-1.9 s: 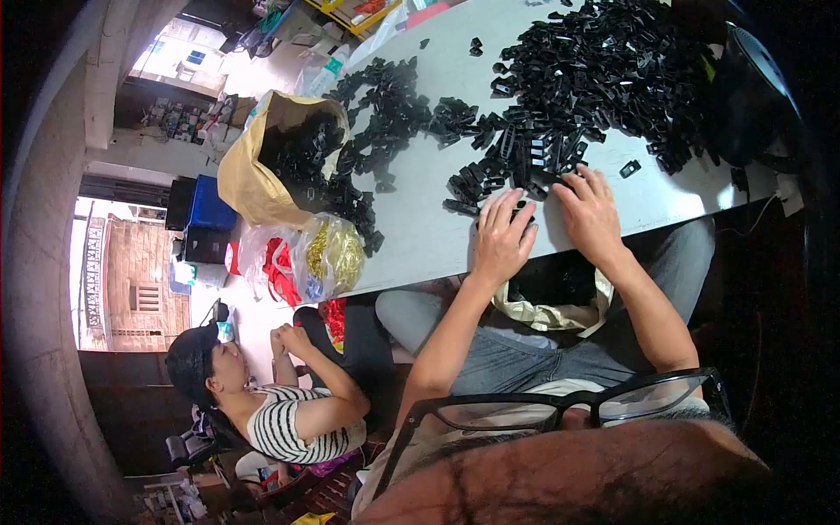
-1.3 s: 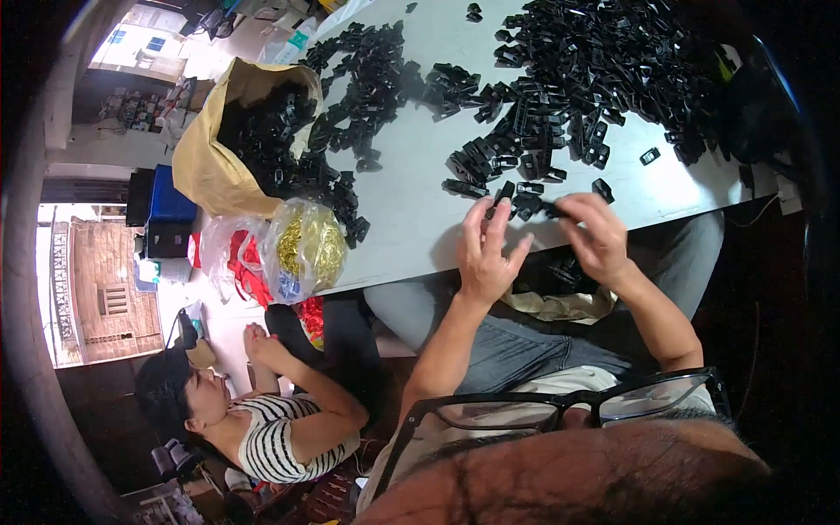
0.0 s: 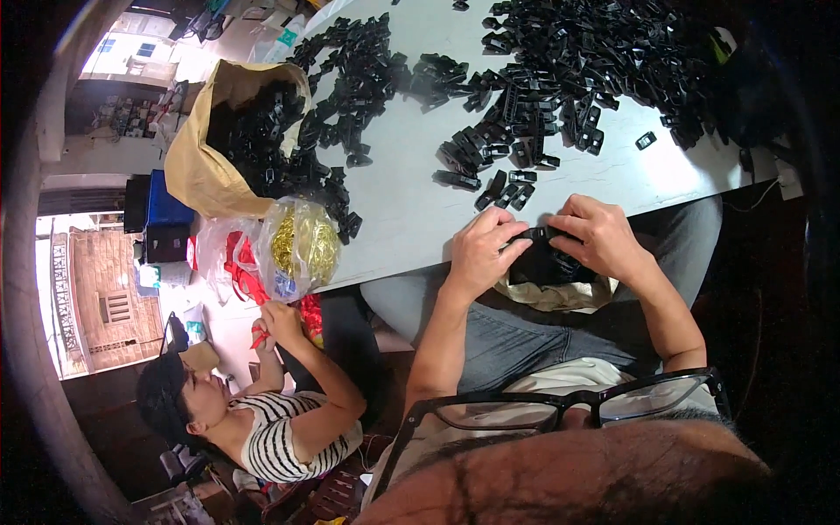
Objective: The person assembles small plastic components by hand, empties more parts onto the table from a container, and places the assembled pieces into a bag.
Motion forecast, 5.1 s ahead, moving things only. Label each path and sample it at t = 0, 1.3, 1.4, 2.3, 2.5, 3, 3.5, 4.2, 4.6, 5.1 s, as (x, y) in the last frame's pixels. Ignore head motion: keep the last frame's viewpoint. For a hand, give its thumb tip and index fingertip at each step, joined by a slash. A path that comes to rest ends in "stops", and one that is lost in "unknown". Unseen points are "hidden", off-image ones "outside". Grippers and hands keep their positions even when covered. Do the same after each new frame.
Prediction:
long black plastic clip: (491, 190) (491, 190) (491, 190) (509, 236) (506, 231) (518, 232) (522, 236) hidden hidden hidden
small black plastic buckle: hidden hidden hidden hidden (576, 175) (575, 179) (546, 229) hidden hidden hidden
long black plastic clip: (458, 180) (458, 180) (458, 180) (458, 180) (458, 180) (458, 180) (458, 180) (458, 180) (467, 193) (502, 213)
small black plastic buckle: hidden (492, 215) (492, 215) (492, 215) (492, 215) (492, 215) (492, 215) (498, 222) (513, 219) (534, 215)
left hand: (527, 244)/(523, 229) (470, 207)/(456, 181) (477, 202)/(466, 176) (509, 243)/(504, 225) (505, 243)/(498, 224) (509, 242)/(505, 226) (519, 243)/(515, 229) (491, 220)/(487, 202) (475, 208)/(465, 190) (490, 217)/(488, 197)
right hand: (557, 245)/(553, 225) (530, 219)/(524, 202) (545, 204)/(539, 187) (579, 169)/(582, 163) (576, 181)/(577, 164) (573, 186)/(576, 173) (551, 238)/(549, 220) (518, 218)/(510, 199) (560, 209)/(565, 200) (536, 218)/(541, 200)

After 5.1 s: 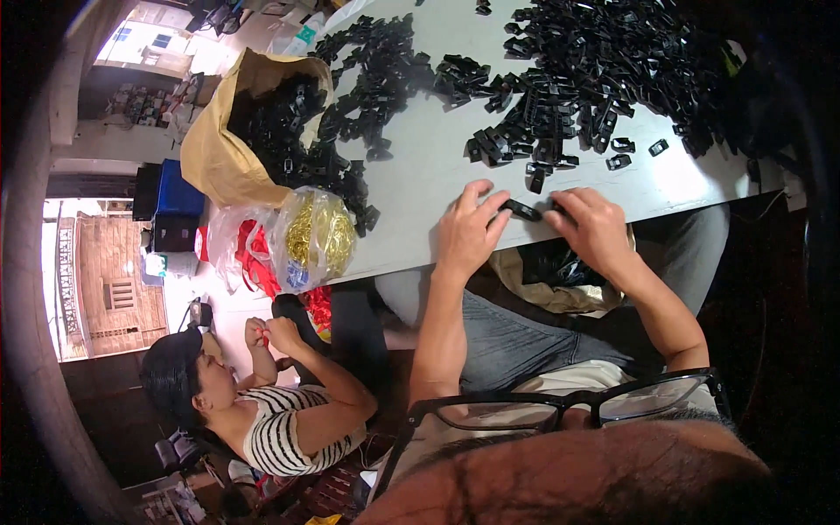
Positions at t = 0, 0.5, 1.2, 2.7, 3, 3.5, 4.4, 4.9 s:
long black plastic clip: (520, 210) (528, 228) hidden hidden hidden hidden hidden hidden
small black plastic buckle: (556, 206) (543, 222) hidden hidden hidden hidden hidden hidden
long black plastic clip: hidden hidden hidden hidden hidden hidden (523, 194) (531, 212)
small black plastic buckle: hidden hidden hidden hidden hidden (553, 165) (576, 180) (567, 199)
left hand: (507, 215)/(505, 195) (529, 234)/(525, 220) (525, 217)/(522, 194) (525, 232)/(522, 215) (529, 234)/(528, 219) (528, 182)/(520, 163) (528, 204)/(515, 193) (522, 223)/(523, 208)
right hand: (552, 218)/(557, 200) (549, 233)/(545, 214) (565, 140)/(567, 126) (561, 226)/(560, 209) (547, 235)/(544, 217) (550, 198)/(545, 172) (584, 205)/(581, 187) (591, 215)/(571, 187)

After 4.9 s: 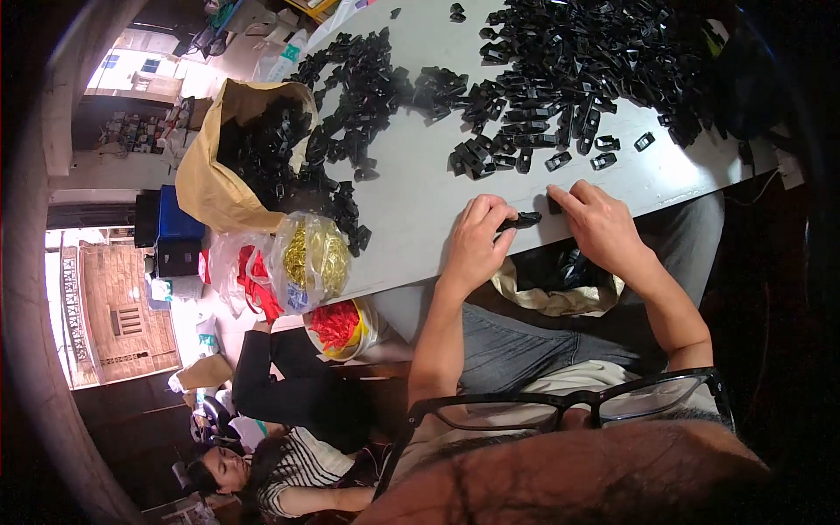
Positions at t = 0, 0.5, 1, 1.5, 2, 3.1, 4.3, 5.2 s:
small black plastic buckle: (554, 203) (554, 207) (538, 228) hidden hidden hidden hidden hidden
left hand: (510, 232)/(511, 217) (506, 239)/(502, 224) (520, 242)/(515, 227) (559, 242)/(557, 227) (529, 151)/(525, 139) (535, 238)/(532, 222) (532, 244)/(526, 229) (556, 278)/(548, 260)
right hand: (580, 218)/(557, 191) (559, 220)/(552, 201) (539, 243)/(535, 225) (568, 188)/(560, 169) (576, 183)/(582, 172) (560, 232)/(559, 215) (593, 175)/(590, 156) (464, 191)/(451, 160)

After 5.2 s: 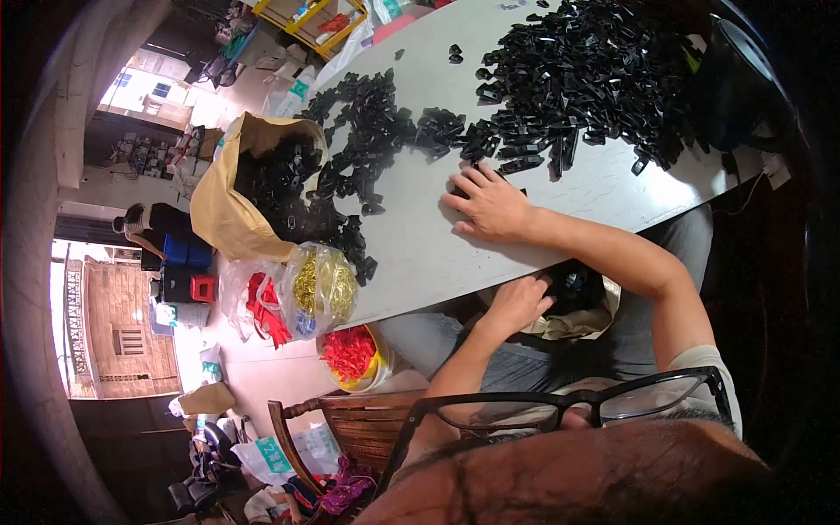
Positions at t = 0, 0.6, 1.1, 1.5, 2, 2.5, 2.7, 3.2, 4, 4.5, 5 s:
bunch of black plastic parts: hidden (513, 154) (524, 156) (502, 201) (481, 201) stops
long black plastic clip: hidden hidden hidden hidden (504, 231) (509, 242) (506, 244) (513, 253) (521, 258) hidden hidden
small black plastic buckle: hidden hidden hidden hidden hidden hidden hidden hidden hidden (604, 153) (568, 179)
left hand: (550, 302)/(542, 286) (539, 178)/(526, 149) (539, 176)/(525, 143) (522, 225)/(498, 187) (506, 247)/(497, 227) (512, 252)/(501, 236) (510, 256)/(500, 238) (514, 260)/(517, 242) (525, 267)/(522, 254) (501, 244)/(491, 233) (508, 244)/(510, 223)
right hand: (460, 225)/(447, 196) (589, 192)/(583, 173) (568, 161)/(564, 132) (535, 206)/(517, 179) (587, 143)/(582, 122) (541, 215)/(537, 204) (570, 207)/(575, 202) (570, 213)/(575, 195) (540, 265)/(531, 247) (604, 155)/(607, 139) (572, 184)/(569, 161)

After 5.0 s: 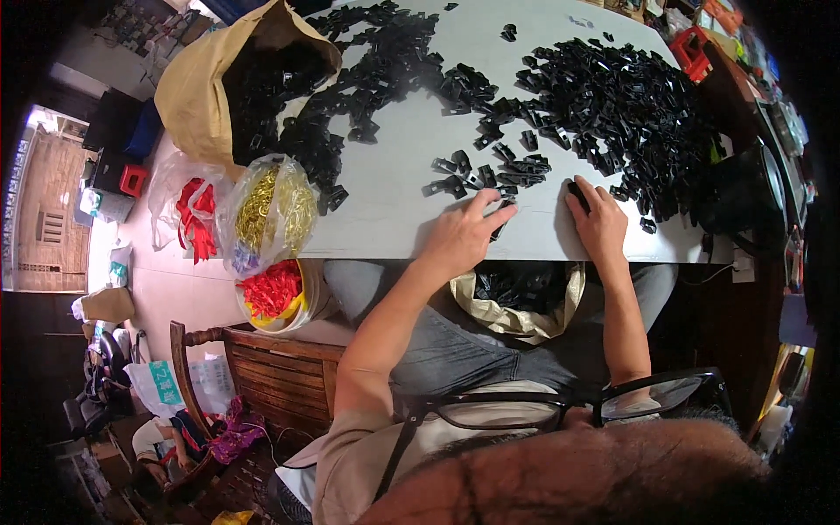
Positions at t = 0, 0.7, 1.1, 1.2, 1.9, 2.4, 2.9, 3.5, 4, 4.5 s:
long black plastic clip: (500, 220) (508, 224) (509, 223) (507, 224) (507, 224) (512, 225) (514, 230) (515, 231) (520, 268) hidden
small black plastic buckle: hidden hidden hidden hidden hidden (594, 212) (538, 228) (537, 230) (537, 270) hidden
left hand: (498, 226)/(509, 206) (499, 231)/(497, 216) (500, 230)/(497, 215) (498, 230)/(496, 215) (501, 229)/(497, 214) (503, 232)/(502, 219) (508, 237)/(508, 225) (510, 239)/(510, 227) (512, 233)/(509, 217) (471, 194)/(435, 152)
right hand: (575, 198)/(580, 177) (584, 203)/(584, 179) (580, 198)/(584, 178) (580, 197)/(587, 182) (595, 199)/(601, 195) (580, 215)/(589, 203) (537, 238)/(538, 222) (535, 241)/(536, 224) (534, 281)/(534, 260) (540, 209)/(561, 165)

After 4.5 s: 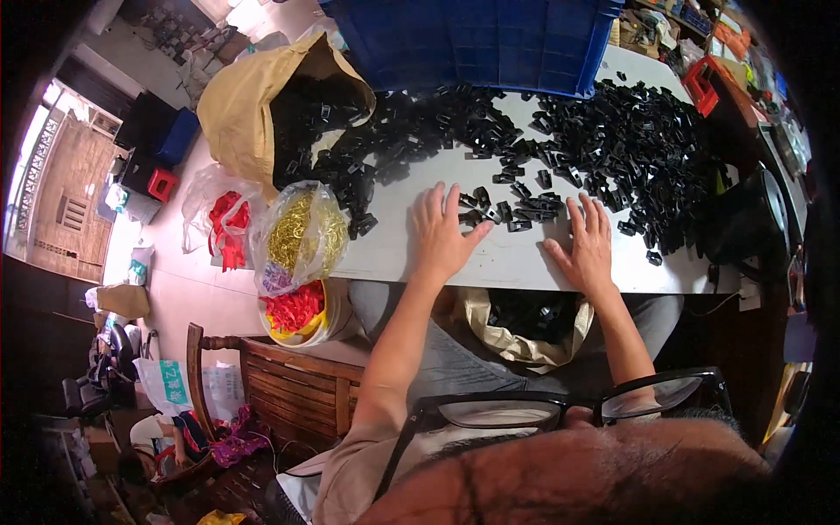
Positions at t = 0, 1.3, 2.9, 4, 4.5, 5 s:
bunch of black plastic parts: (509, 207) (504, 167) hidden hidden hidden hidden
cluster of black plastic parts: (483, 131) (517, 99) (598, 98) hidden hidden hidden
left hand: (487, 228)/(456, 187) (525, 115)/(508, 95) (594, 97)/(581, 89) (543, 169)/(548, 153) (550, 193)/(547, 174) (550, 192)/(548, 178)
right hand: (550, 242)/(570, 201) (534, 180)/(539, 166) (570, 194)/(579, 161) (545, 198)/(554, 163) (561, 192)/(563, 162) (560, 192)/(564, 162)

